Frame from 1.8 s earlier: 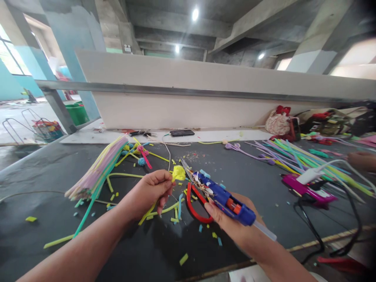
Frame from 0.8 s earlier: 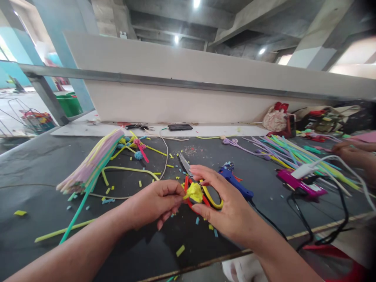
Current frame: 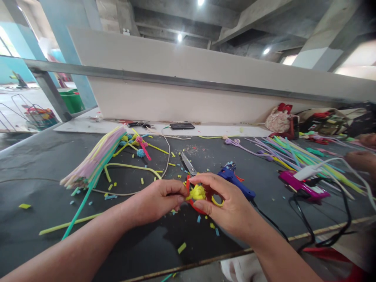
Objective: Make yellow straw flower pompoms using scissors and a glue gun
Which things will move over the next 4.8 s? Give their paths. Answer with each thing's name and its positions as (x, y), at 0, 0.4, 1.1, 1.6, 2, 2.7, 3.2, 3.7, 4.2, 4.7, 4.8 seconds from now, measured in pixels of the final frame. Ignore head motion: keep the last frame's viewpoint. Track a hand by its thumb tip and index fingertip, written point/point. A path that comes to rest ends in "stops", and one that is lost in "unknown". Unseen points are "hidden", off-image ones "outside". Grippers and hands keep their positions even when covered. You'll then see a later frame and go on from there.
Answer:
yellow pipe cleaner flower: (197, 193) (197, 195) (193, 192) (190, 192) (190, 195) (189, 195) (187, 193) (188, 196) stops
left hand: (184, 200)/(184, 207) (187, 205)/(184, 208) (188, 197)/(186, 195) (185, 196)/(185, 194) (186, 197)/(183, 196) (185, 188)/(181, 190) (188, 192)/(184, 194) (184, 192)/(183, 196) (186, 199)/(184, 193) (186, 200)/(185, 197) (187, 198)/(185, 197)
right hand: (195, 202)/(191, 182) (197, 205)/(191, 189) (188, 198)/(187, 182) (187, 198)/(185, 184) (187, 200)/(184, 183) (192, 202)/(184, 195) (191, 198)/(188, 194) (189, 195)/(190, 194) (190, 190)/(192, 191) stops

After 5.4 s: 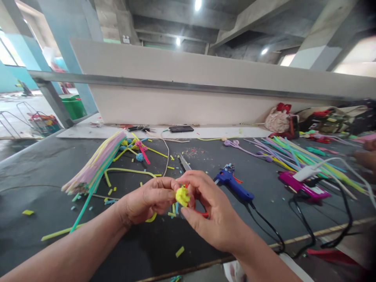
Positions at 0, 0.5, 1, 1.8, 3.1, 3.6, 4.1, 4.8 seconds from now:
yellow pipe cleaner flower: (182, 197) (188, 190) (191, 182) (189, 183) (185, 185) stops
left hand: (178, 194)/(179, 195) (182, 196)/(182, 190) (186, 189)/(183, 187) (179, 192)/(186, 197) (184, 188)/(178, 188) (180, 193)/(185, 190) (180, 193)/(184, 194) (178, 194)/(184, 194)
right hand: (188, 210)/(179, 185) (188, 195)/(184, 186) (193, 178)/(189, 178) (191, 180)/(188, 180) (185, 191)/(184, 178) (184, 186)/(186, 182) stops

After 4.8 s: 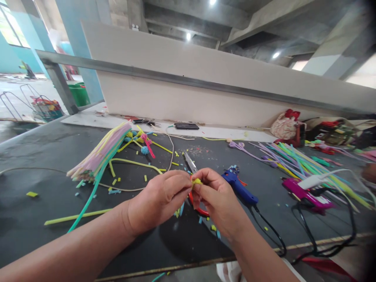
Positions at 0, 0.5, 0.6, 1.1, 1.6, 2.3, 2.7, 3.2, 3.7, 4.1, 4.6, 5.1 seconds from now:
yellow pipe cleaner flower: (196, 183) (194, 181) (192, 179) (195, 183) (198, 186) (194, 186) (191, 196) (190, 200) (215, 167) (213, 172) (185, 184) (187, 184)
left hand: (187, 191)/(194, 191) (188, 181)/(182, 182) (187, 180)/(181, 181) (188, 185)/(182, 184) (191, 188)/(186, 186) (191, 190)/(186, 183) (187, 196)/(182, 191) (187, 212)/(178, 192) (188, 184)/(184, 172) (183, 176)/(184, 172) (194, 195)/(192, 180) (197, 195)/(193, 184)
right hand: (192, 183)/(195, 181) (200, 179)/(195, 173) (193, 187)/(193, 173) (190, 190)/(193, 188) (191, 191)/(194, 191) (195, 189)/(187, 184) (189, 196)/(178, 192) (188, 205)/(182, 212) (210, 175)/(210, 176) (213, 178)/(215, 192) (197, 192)/(190, 198) (191, 189)/(188, 194)

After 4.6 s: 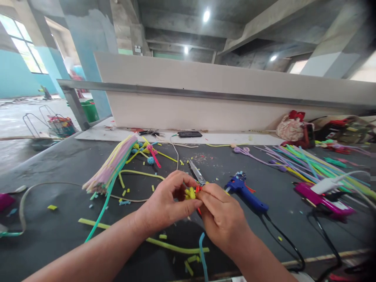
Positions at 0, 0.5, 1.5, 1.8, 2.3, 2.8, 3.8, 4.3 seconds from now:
yellow pipe cleaner flower: (190, 193) (193, 194) (198, 202) (195, 204) (193, 202) (197, 206) (210, 196) (206, 197)
left hand: (199, 204)/(196, 189) (202, 204)/(198, 193) (205, 222)/(200, 194) (208, 223)/(202, 204) (203, 217)/(203, 204) (206, 226)/(211, 193) (197, 200)/(199, 202) (194, 201)/(199, 204)
right hand: (203, 201)/(196, 207) (197, 198)/(194, 204) (203, 203)/(198, 205) (200, 205)/(198, 206) (202, 204)/(196, 204) (201, 211)/(196, 208) (207, 209)/(202, 204) (206, 209)/(205, 211)

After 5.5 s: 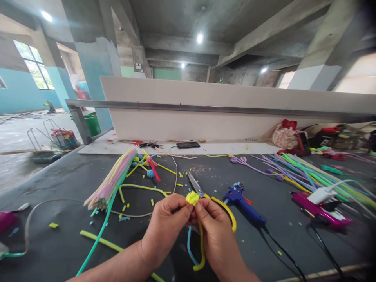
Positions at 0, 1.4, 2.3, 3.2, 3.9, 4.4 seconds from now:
yellow pipe cleaner flower: (193, 199) (189, 202) (199, 210) (200, 211) (196, 201) (199, 206)
left hand: (194, 207)/(191, 219) (195, 211)/(196, 225) (188, 215)/(186, 228) (195, 218)/(192, 231) (195, 206)/(193, 218) (197, 211)/(192, 224)
right hand: (195, 204)/(194, 208) (192, 209)/(189, 209) (196, 217)/(189, 203) (196, 214)/(195, 212) (204, 214)/(200, 189) (198, 216)/(196, 202)

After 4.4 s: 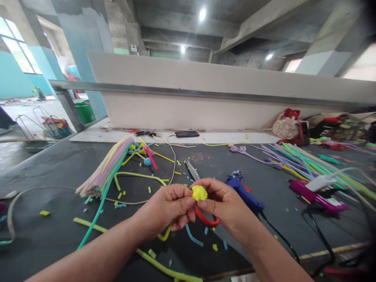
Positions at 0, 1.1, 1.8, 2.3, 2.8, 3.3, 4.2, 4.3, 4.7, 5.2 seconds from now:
yellow pipe cleaner flower: (199, 193) (178, 168) (179, 166) (181, 169) (181, 170) (180, 170) (181, 172) stops
blue glue gun: (243, 192) (249, 172) (213, 209) (210, 207) stops
left hand: (197, 199)/(191, 211) (180, 178)/(179, 181) (178, 174)/(181, 181) (182, 175)/(181, 185) (179, 176)/(177, 186) (177, 176)/(176, 186) (180, 176)/(175, 187) (180, 177)/(175, 187) (177, 181)/(173, 193) (175, 182)/(173, 193)
right hand: (198, 203)/(196, 189) (249, 183)/(249, 170) (217, 215)/(208, 204) (215, 214)/(209, 211) (214, 216)/(208, 208) (213, 215)/(208, 213) stops

